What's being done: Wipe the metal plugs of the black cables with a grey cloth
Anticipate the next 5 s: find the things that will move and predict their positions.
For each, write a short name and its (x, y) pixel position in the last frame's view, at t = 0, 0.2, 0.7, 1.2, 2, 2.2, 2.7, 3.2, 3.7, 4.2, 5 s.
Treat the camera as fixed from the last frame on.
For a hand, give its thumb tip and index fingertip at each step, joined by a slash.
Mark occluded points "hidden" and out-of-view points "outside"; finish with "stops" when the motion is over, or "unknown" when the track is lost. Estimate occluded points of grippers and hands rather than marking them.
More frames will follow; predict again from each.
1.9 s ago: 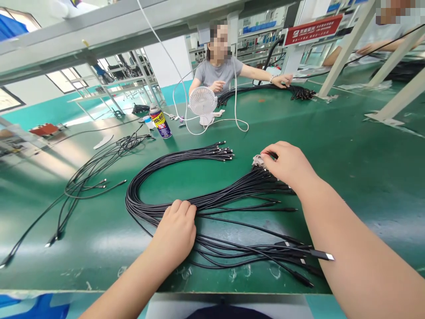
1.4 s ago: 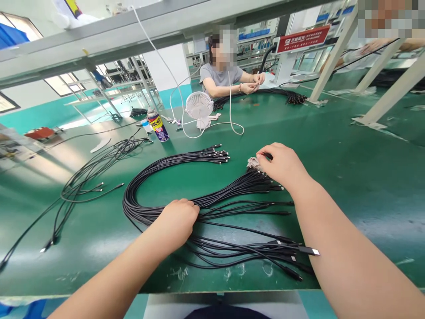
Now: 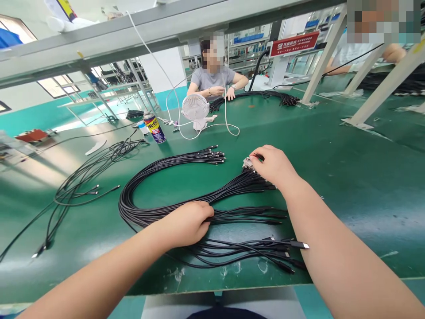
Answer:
small bunch of black cables with metal plugs: (224, 215) (231, 203) (252, 197) (230, 177) (229, 177) (230, 188) (229, 188) (230, 190) (229, 185) (229, 186) (232, 191)
left hand: (203, 223)/(208, 227) (213, 233)/(216, 236) (254, 209)/(252, 202) (236, 173)/(238, 181) (233, 170)/(238, 182) (238, 177)/(239, 189) (237, 174)/(240, 186) (235, 175)/(239, 186) (233, 170)/(238, 182) (235, 175)/(239, 187) (233, 175)/(241, 182)
right hand: (253, 158)/(249, 161) (253, 157)/(250, 159) (257, 152)/(253, 157) (239, 150)/(237, 161) (228, 166)/(233, 173) (229, 173)/(235, 179) (237, 159)/(241, 168) (228, 167)/(228, 173) (233, 162)/(239, 172) (229, 172)/(237, 178) (226, 164)/(233, 175)

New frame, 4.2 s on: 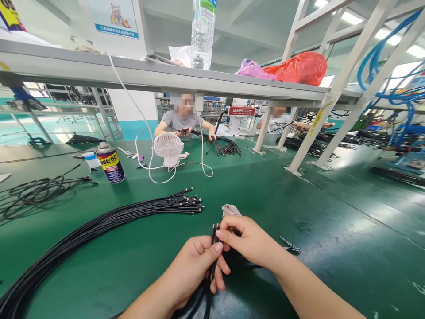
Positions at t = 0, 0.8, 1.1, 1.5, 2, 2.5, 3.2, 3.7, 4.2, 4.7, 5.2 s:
small bunch of black cables with metal plugs: (214, 252) (215, 259) (214, 259) (216, 260) (220, 276) (222, 272) (223, 270) (218, 259) stops
slim black scraper tool: hidden (241, 239) (243, 239) (243, 236) (244, 236) (252, 226) (253, 234) (249, 235) (246, 234) (243, 235) hidden
left hand: (227, 242)/(227, 255) (227, 247)/(233, 252) (223, 248)/(231, 255) (223, 251)/(235, 261) (230, 272)/(244, 295) (233, 268)/(245, 291) (235, 269)/(244, 281) (231, 258)/(235, 262) (228, 253)/(235, 257) (237, 252)/(234, 265) (230, 241)/(227, 252)
right hand: (216, 235)/(225, 243) (216, 229)/(223, 242) (219, 232)/(218, 240) (222, 222)/(222, 234) (217, 243)/(231, 253) (226, 217)/(230, 225) (228, 221)/(227, 196) (228, 223)/(224, 204) (225, 224)/(221, 223) (219, 231)/(227, 242) (228, 228)/(233, 241)

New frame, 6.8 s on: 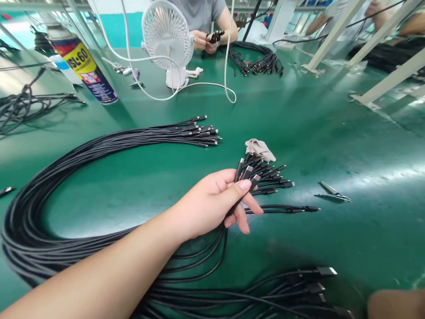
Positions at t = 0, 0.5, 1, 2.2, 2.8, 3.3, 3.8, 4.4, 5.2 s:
small bunch of black cables with metal plugs: (239, 191) (238, 191) (235, 192) (229, 185) stops
slim black scraper tool: hidden hidden (320, 196) (264, 153) (271, 156) (278, 166) (279, 169) (276, 173) (275, 176)
left hand: (257, 179)/(252, 191) (259, 179)/(253, 191) (257, 178)/(258, 187) (248, 171)/(248, 177) (247, 171)/(249, 177) (254, 173)/(250, 182) (259, 178)/(252, 188) (263, 190)/(243, 180) (256, 173)/(253, 186)

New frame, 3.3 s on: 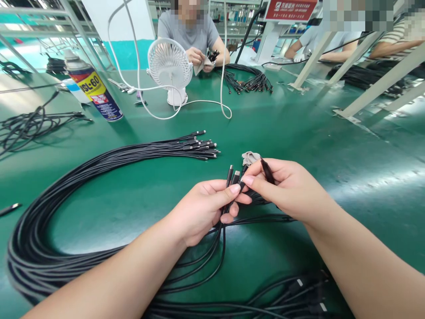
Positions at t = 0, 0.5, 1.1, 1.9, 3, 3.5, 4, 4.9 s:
slim black scraper tool: (271, 179) (272, 181) (269, 185) (269, 188) (270, 188) (267, 186) (270, 185) (271, 186)
left hand: (250, 186)/(247, 193) (254, 190)/(250, 199) (258, 201)/(241, 192) (251, 186)/(250, 197) (252, 187)/(254, 202) (257, 202)/(237, 193) (256, 198)/(238, 189) (261, 199)/(249, 194)
right hand: (241, 180)/(245, 185) (241, 184)/(248, 188) (237, 184)/(236, 186) (242, 180)/(245, 183) (246, 178)/(247, 186) (240, 178)/(243, 185) (237, 183)/(247, 188) (253, 170)/(255, 175)

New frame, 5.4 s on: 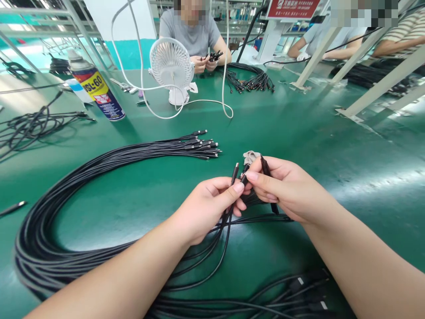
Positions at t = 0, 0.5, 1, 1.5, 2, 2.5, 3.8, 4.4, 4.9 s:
slim black scraper tool: (270, 184) (270, 184) (270, 185) (271, 185) (270, 184) (272, 182) (246, 178) stops
left hand: (252, 181)/(252, 193) (254, 182)/(258, 192) (261, 193)/(241, 199) (259, 190)/(243, 201) (246, 179)/(251, 194) (246, 176)/(251, 183) (244, 176)/(243, 188) stops
right hand: (242, 174)/(254, 181) (247, 171)/(254, 181) (250, 170)/(243, 180) (248, 170)/(244, 182) (248, 167)/(255, 182) (259, 158)/(257, 169) (258, 179)/(242, 171) stops

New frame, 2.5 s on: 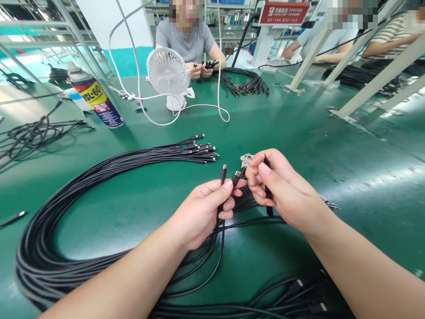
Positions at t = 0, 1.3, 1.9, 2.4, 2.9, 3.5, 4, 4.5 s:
slim black scraper tool: (268, 186) (243, 182) (243, 182) (243, 183) (243, 181) (244, 181) (244, 181) (265, 184)
left hand: (242, 181)/(248, 188) (241, 181)/(241, 193) (240, 182)/(242, 190) (240, 182)/(242, 192) (241, 181)/(242, 192) (242, 182)/(240, 191) (243, 182)/(243, 190) (254, 190)/(248, 205)
right hand: (255, 163)/(254, 173) (255, 183)/(240, 175) (257, 183)/(240, 174) (256, 182)/(240, 175) (256, 182)/(240, 175) (257, 182)/(242, 175) (258, 182)/(241, 176) (243, 180)/(244, 193)

